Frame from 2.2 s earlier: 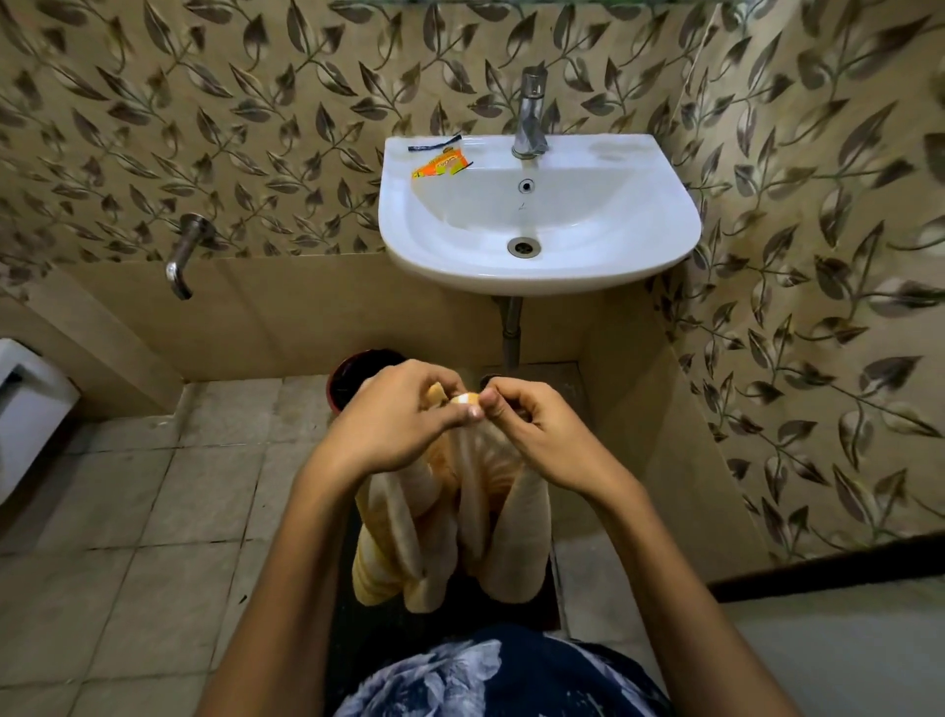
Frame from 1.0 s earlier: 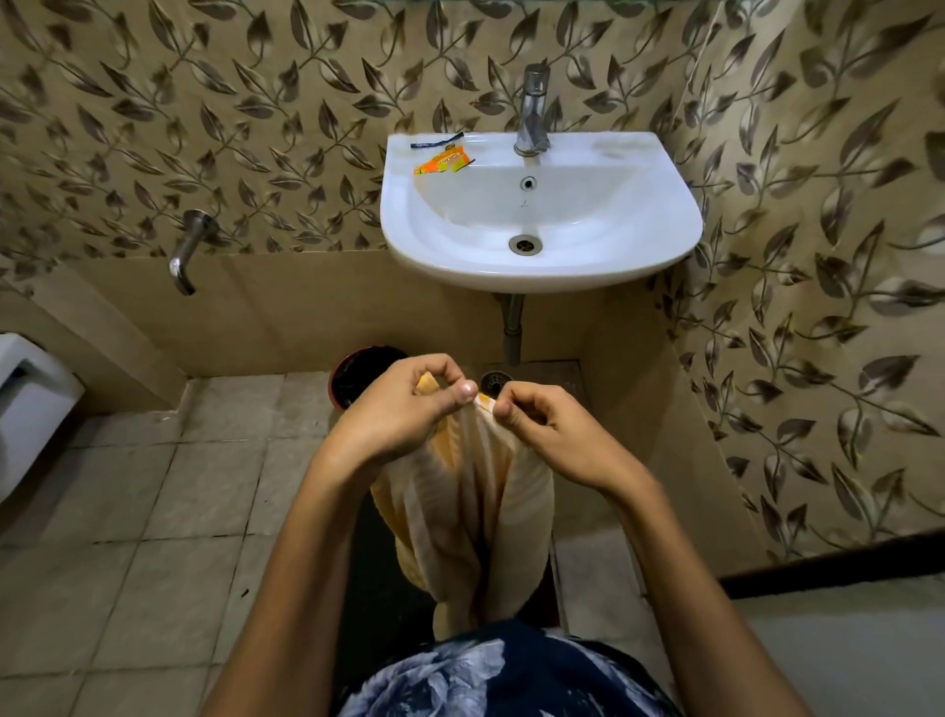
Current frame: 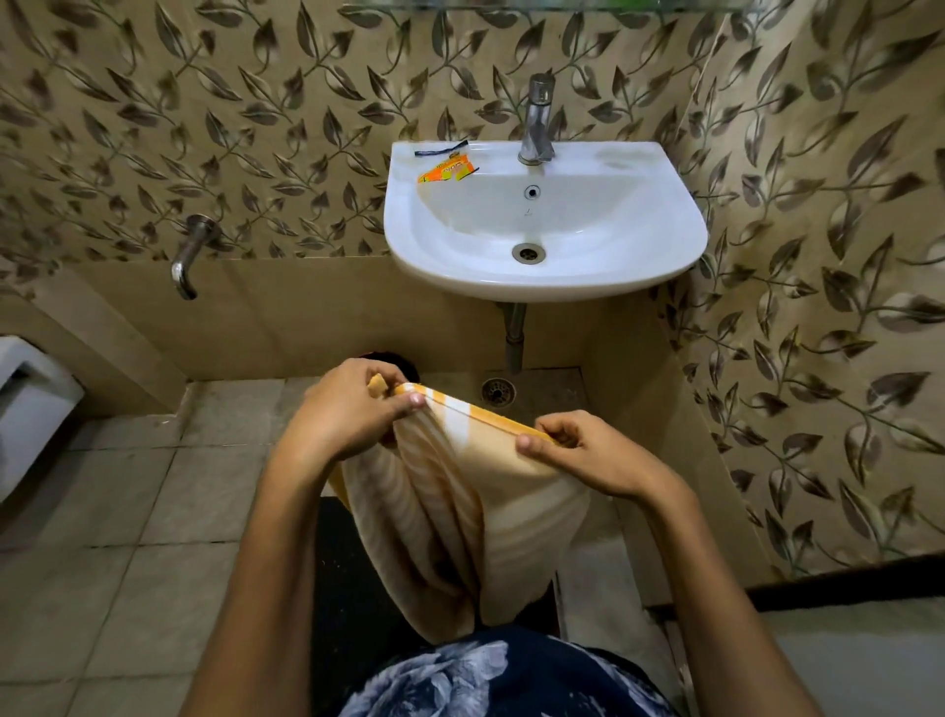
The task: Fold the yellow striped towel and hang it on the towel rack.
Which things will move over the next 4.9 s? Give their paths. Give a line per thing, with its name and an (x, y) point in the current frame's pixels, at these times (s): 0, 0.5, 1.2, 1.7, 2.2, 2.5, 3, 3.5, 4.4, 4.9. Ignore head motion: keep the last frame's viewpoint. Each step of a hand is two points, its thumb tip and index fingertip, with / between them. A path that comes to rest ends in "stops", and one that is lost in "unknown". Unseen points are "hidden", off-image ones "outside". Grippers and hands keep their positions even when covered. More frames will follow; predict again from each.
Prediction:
yellow striped towel: (461, 503) (472, 518) (477, 522) (479, 519) (476, 511) (470, 517) (481, 534) (475, 526) (465, 515) (467, 512)
left hand: (427, 392)/(418, 412) (492, 426)/(477, 443) (498, 450)/(501, 433) (472, 439)/(477, 378) (443, 401)/(432, 423) (452, 387)/(435, 392) (475, 418)/(491, 421) (481, 400)/(503, 399) (478, 373)/(486, 380) (486, 366)/(489, 374)
right hand: (513, 438)/(555, 459) (475, 428)/(497, 448) (469, 446)/(494, 451) (494, 459)/(527, 461) (548, 431)/(549, 445) (520, 404)/(507, 414) (476, 423)/(471, 403) (495, 387)/(485, 388) (490, 390)/(493, 388) (489, 378)/(485, 369)

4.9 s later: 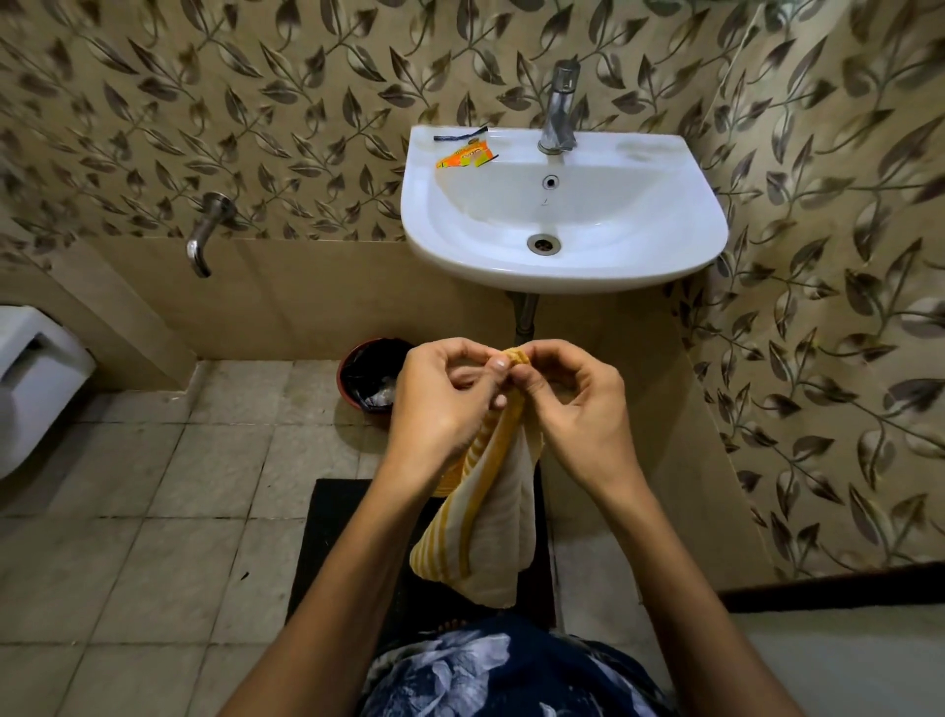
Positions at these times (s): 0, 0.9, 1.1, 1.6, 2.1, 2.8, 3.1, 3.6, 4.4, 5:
yellow striped towel: (481, 495) (565, 411) (597, 426) (631, 435) (589, 443) (582, 473) (550, 496) (582, 435) (563, 512) (552, 501)
left hand: (505, 352)/(507, 360) (482, 445)/(492, 447) (484, 468)/(480, 465) (558, 477)/(536, 476) (551, 434)/(542, 417) (550, 396)/(551, 405) (556, 383)/(561, 395) (529, 409)/(523, 418) (554, 416)/(569, 414) (550, 423)/(524, 435)
right hand: (509, 363)/(505, 354) (686, 162)/(703, 138) (754, 141)/(787, 118) (772, 164)/(796, 137) (703, 262)/(693, 247) (618, 297)/(609, 284) (548, 407)/(578, 407) (694, 285)/(689, 292) (530, 427)/(550, 416) (586, 380)/(567, 375)

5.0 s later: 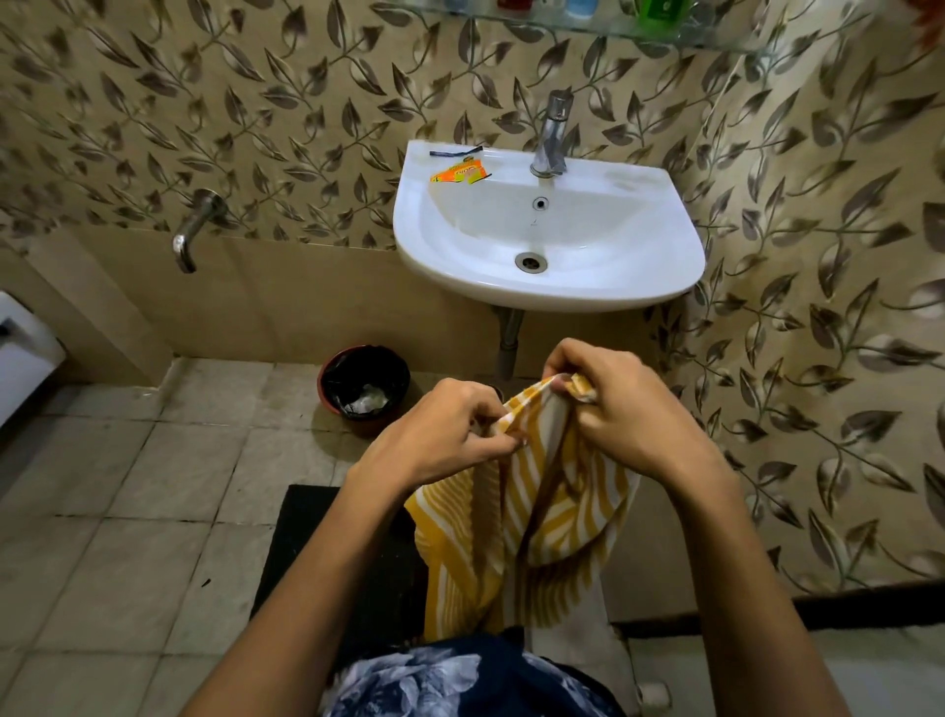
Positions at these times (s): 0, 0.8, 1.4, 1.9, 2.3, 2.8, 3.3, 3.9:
yellow striped towel: (524, 510) (556, 444) (486, 539) (520, 499) (574, 450) (500, 524) (452, 546) (467, 520)
left hand: (526, 434)/(501, 444) (493, 406)/(485, 418) (504, 442)/(522, 453) (470, 428)/(454, 435) (467, 421)/(458, 437) (488, 407)/(487, 458) (483, 426)/(497, 463) (480, 380)/(498, 454)
right hand: (562, 394)/(544, 387) (636, 351)/(621, 325) (486, 458)/(503, 433) (534, 393)/(545, 391) (618, 349)/(631, 349) (578, 433)/(559, 414) (487, 429)/(506, 415) (473, 443)/(473, 413)

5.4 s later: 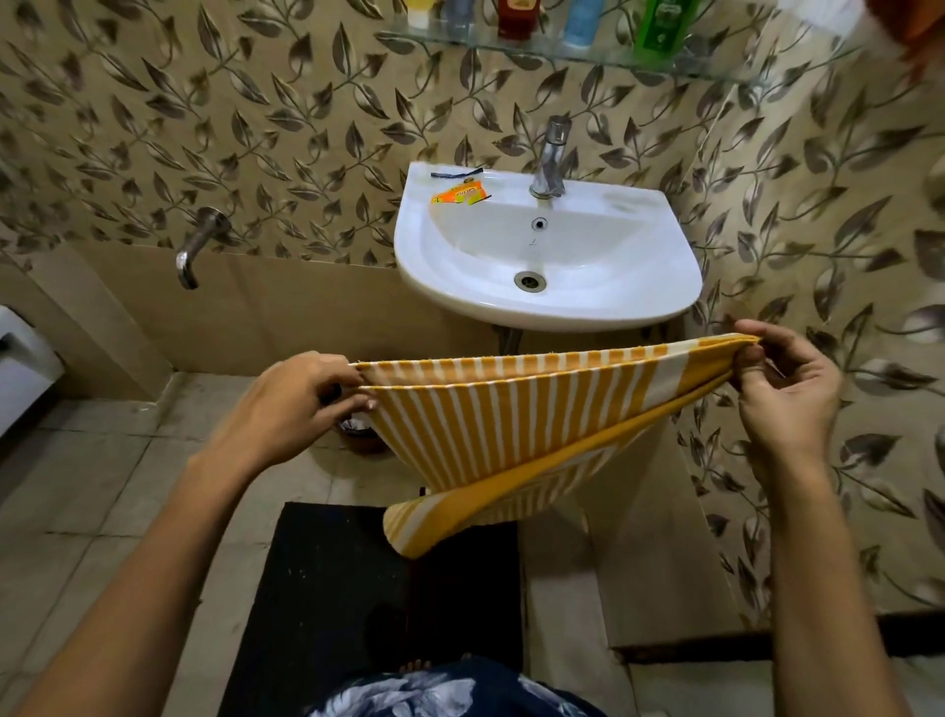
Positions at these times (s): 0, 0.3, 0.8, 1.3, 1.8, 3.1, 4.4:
yellow striped towel: (517, 432) (482, 437) (447, 502) (456, 521) (438, 505) (534, 493) (555, 444)
left hand: (375, 396)/(368, 397) (381, 390)/(308, 383) (397, 458)/(342, 439) (376, 439)/(377, 539) unknown
right hand: (743, 344)/(734, 319) (693, 344)/(683, 326) (569, 416)/(552, 407) (549, 496)/(518, 479) (516, 551)/(489, 530) (618, 457)/(618, 432) (667, 380)/(658, 340)

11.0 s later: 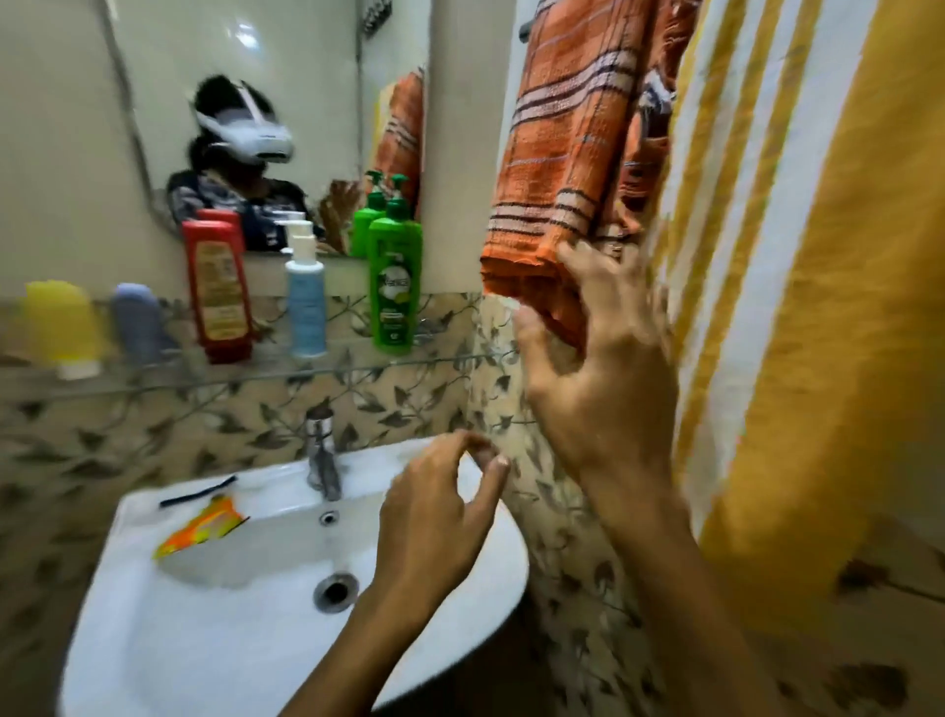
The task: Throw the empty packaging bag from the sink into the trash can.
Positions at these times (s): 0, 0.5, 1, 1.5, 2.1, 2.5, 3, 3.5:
orange and silver packaging bag: (199, 517) (199, 517) (199, 517) (199, 517) (167, 510) outside outside outside

